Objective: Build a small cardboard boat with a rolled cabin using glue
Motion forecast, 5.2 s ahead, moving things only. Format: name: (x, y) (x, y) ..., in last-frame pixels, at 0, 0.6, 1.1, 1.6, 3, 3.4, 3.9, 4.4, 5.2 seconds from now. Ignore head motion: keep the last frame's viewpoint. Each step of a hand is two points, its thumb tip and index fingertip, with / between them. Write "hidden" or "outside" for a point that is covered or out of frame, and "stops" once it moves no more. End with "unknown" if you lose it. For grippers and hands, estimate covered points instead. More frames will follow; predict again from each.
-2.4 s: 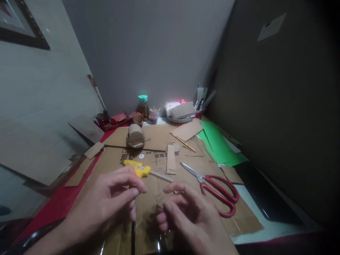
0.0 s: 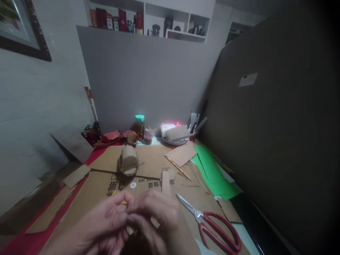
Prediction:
cardboard boat with rolled cabin: (129, 161) (129, 161) (129, 161) (129, 161) (129, 161) (129, 161) (129, 162) (140, 160) (139, 161)
left hand: (133, 209)/(132, 214) (140, 189)/(142, 181) (142, 185)/(148, 190) (145, 194)/(148, 202) (115, 168)/(115, 167) (105, 169)/(104, 172) (103, 168)/(104, 176) (108, 173)/(107, 179) (115, 174)/(111, 183)
right hand: (131, 215)/(126, 218) (143, 183)/(136, 190) (139, 191)/(134, 194) (139, 197)/(138, 204) (150, 178)/(160, 186) (151, 169)/(156, 173) (132, 167)/(133, 171) (145, 163)/(146, 166) (138, 167)/(137, 169)

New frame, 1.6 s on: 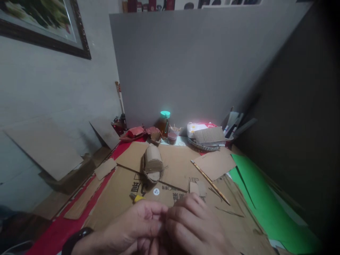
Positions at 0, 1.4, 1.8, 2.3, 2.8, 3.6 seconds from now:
cardboard boat with rolled cabin: (152, 164) (152, 164) (152, 164) (152, 164) (164, 165) (163, 166)
left hand: (176, 224)/(178, 233) (139, 176)/(140, 175) (129, 172)/(128, 176) (127, 170)/(127, 179) (132, 176)/(130, 182) (138, 179)/(134, 186)
right hand: (170, 233)/(166, 235) (183, 202)/(192, 210) (181, 183)/(185, 189) (155, 171)/(156, 176) (171, 170)/(171, 174) (162, 172)/(161, 174)

